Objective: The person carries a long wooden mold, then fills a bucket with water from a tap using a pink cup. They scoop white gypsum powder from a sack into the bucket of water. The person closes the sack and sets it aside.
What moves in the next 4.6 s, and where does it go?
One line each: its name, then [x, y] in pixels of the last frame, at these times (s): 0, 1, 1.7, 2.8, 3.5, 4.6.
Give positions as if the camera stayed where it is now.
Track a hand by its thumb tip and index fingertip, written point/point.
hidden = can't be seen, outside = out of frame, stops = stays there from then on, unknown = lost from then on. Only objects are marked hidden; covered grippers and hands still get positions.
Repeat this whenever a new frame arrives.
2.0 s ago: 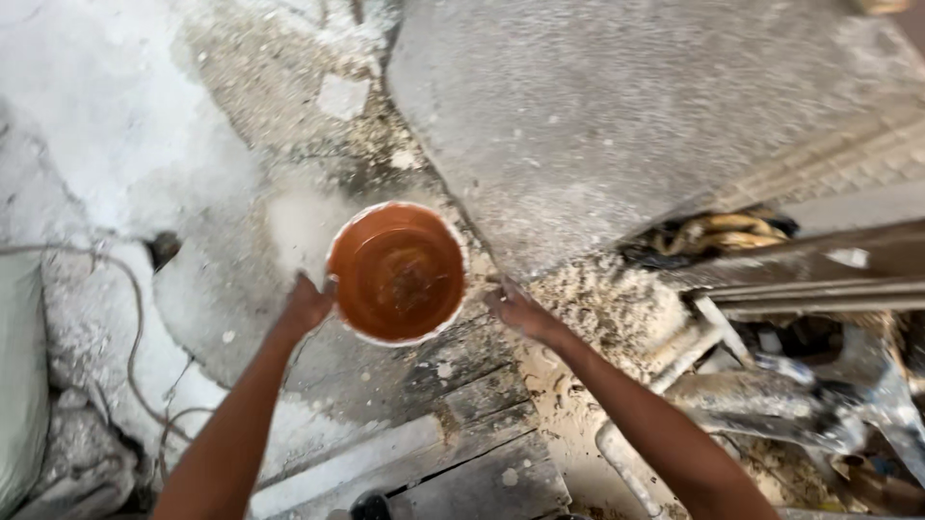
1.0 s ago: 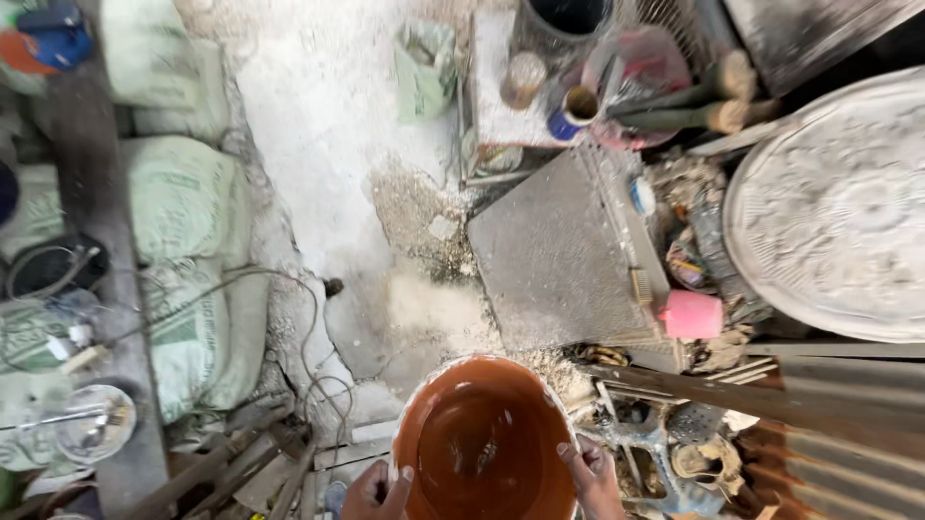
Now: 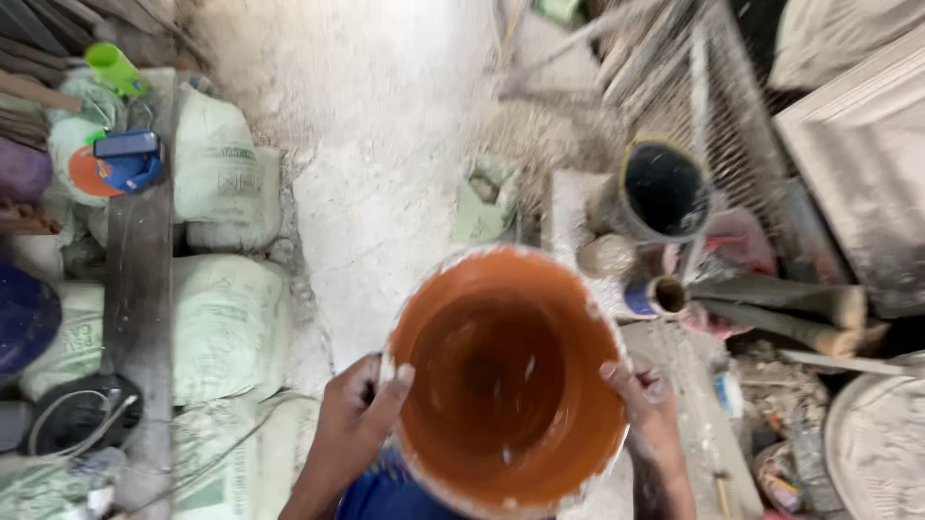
orange plastic bucket: [506, 381] outside outside outside outside outside
left hand: [404, 381]/[390, 407] outside outside outside outside outside
right hand: [607, 373]/[595, 367] outside outside outside outside outside

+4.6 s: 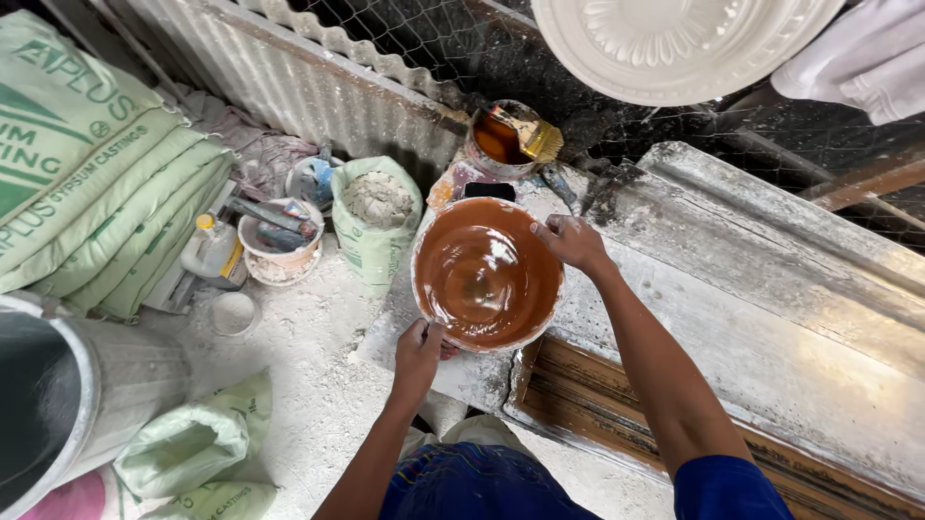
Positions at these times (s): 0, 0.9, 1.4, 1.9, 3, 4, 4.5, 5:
orange plastic bucket: [487, 274] [547, 252] [550, 247] [565, 246] stops
open green sack of gypsum powder: [214, 504] [214, 504] [214, 504] [214, 504] outside [300, 480] [441, 307] [439, 321]
left hand: [441, 319]/[450, 333] [510, 283]/[503, 303] [462, 302]/[474, 313] [393, 442]/[403, 436] outside outside [424, 410]/[437, 424] [390, 401]/[403, 386]
right hand: [532, 227]/[548, 237] [600, 214]/[609, 224] [615, 209]/[625, 197] [466, 339]/[461, 316] outside [399, 353]/[401, 324] [460, 198]/[456, 176] [428, 243]/[418, 205]

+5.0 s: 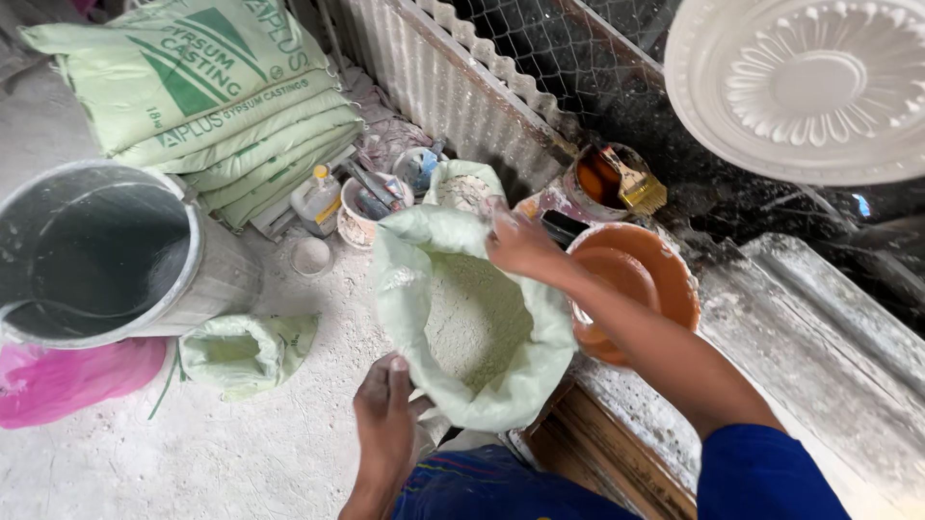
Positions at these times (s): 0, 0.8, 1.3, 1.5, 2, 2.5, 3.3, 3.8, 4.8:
left hand: [398, 362]/[416, 357] [358, 362]/[395, 350] [422, 340]/[374, 287] [421, 349]/[376, 293] [424, 331]/[385, 284] [425, 336]/[382, 286] [414, 317]/[357, 266] [413, 316]/[354, 273] [392, 348]/[374, 337]
right hand: [491, 240]/[495, 202] [536, 199]/[537, 192] [472, 332]/[478, 319] [462, 280]/[469, 263] [441, 355]/[449, 350] [456, 344]/[442, 344] [530, 307]/[518, 287] [641, 265]/[633, 264] [491, 283]/[503, 271]

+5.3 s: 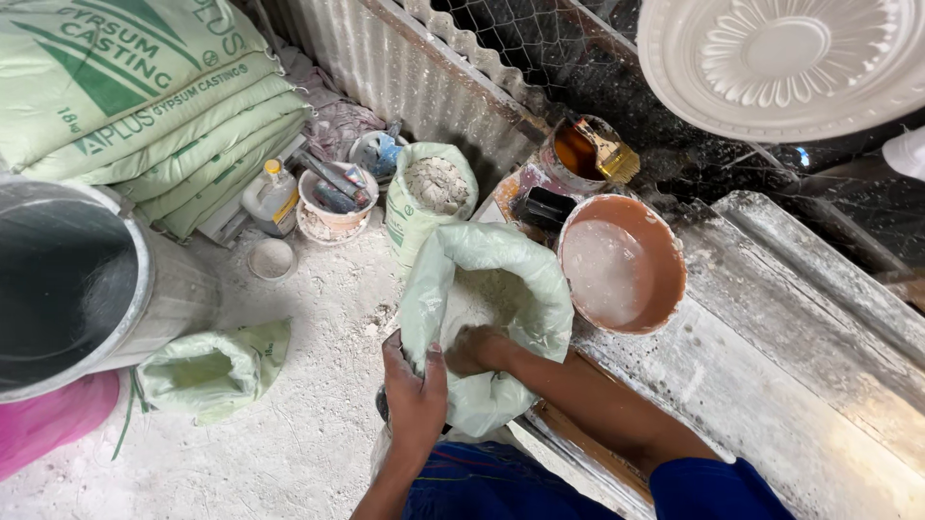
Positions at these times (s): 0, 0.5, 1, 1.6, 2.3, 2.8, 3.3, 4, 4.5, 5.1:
open green sack of gypsum powder: [484, 325] [481, 320] [487, 324] [481, 316] [516, 322] [521, 321] [484, 324] [482, 327] [492, 322] [494, 324]
left hand: [433, 348]/[407, 328] [437, 339]/[420, 319] [436, 343]/[418, 320] [423, 337]/[390, 301] [496, 326]/[459, 289] [499, 322]/[474, 293] [421, 330]/[383, 296] [423, 328]/[381, 294] [429, 317]/[387, 285] [432, 302]/[377, 275]
right hand: [460, 364]/[467, 358] [437, 311]/[434, 296] [461, 355]/[457, 364] [477, 316]/[462, 309] [626, 237]/[605, 229] [618, 246]/[613, 230] [445, 303]/[455, 286] [426, 282]/[423, 274] [454, 357]/[446, 366] [477, 310]/[453, 308]

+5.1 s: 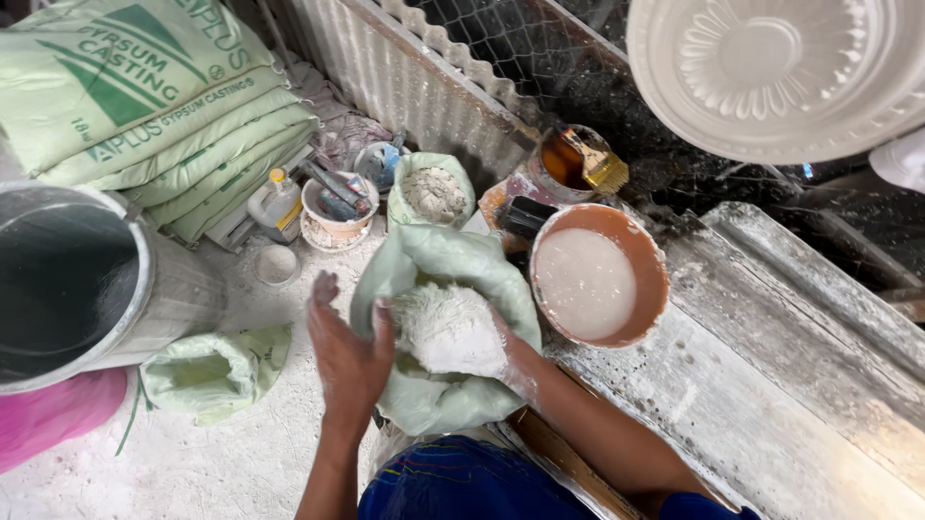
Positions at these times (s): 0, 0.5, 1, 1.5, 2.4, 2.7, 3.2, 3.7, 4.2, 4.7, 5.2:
left hand: [383, 303]/[326, 274] [393, 285]/[340, 254] [390, 309]/[349, 304] [396, 320]/[365, 316] [402, 305]/[381, 304] [398, 305]/[375, 306] [388, 301]/[340, 278] [396, 296]/[348, 274] [392, 320]/[377, 328] [387, 324]/[369, 326] [396, 328]/[369, 321]
right hand: [449, 316]/[429, 314] [602, 246]/[582, 243] [578, 264]/[585, 244] [441, 353]/[447, 345] [425, 374]/[423, 376] [429, 339]/[418, 341] [529, 290]/[510, 284] [607, 256]/[592, 256] [444, 334]/[435, 325] [414, 350]/[417, 342] [422, 354]/[425, 348]

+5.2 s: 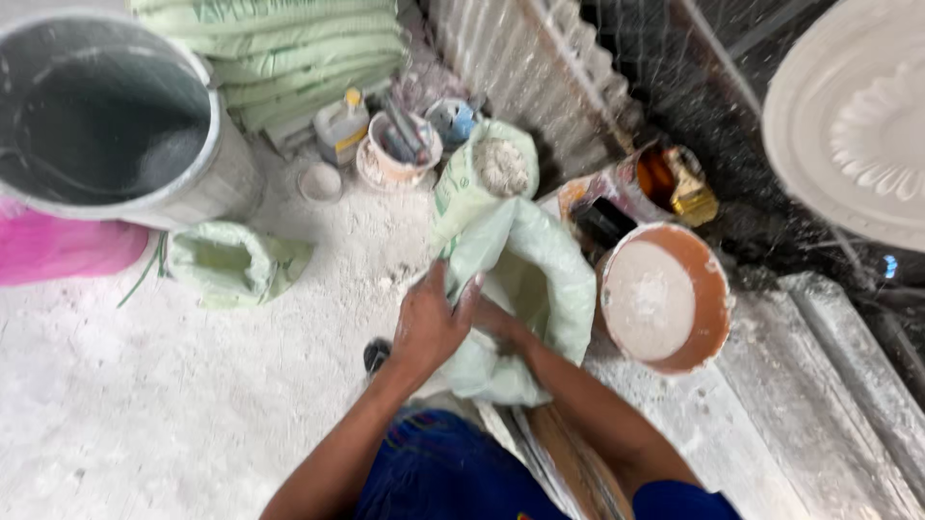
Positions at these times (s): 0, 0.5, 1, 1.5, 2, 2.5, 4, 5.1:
left hand: [477, 279]/[447, 264] [479, 291]/[450, 278] [477, 284]/[455, 278] [474, 279]/[442, 269] [466, 282]/[446, 280] [464, 281]/[449, 269] [487, 247]/[453, 199] [472, 285]/[448, 283]
right hand: [452, 315]/[454, 310] [470, 312]/[460, 306] [560, 295]/[543, 277] [680, 273]/[663, 268] [495, 314]/[487, 295] [445, 343]/[451, 345] [557, 287]/[535, 272] [466, 300]/[472, 272]

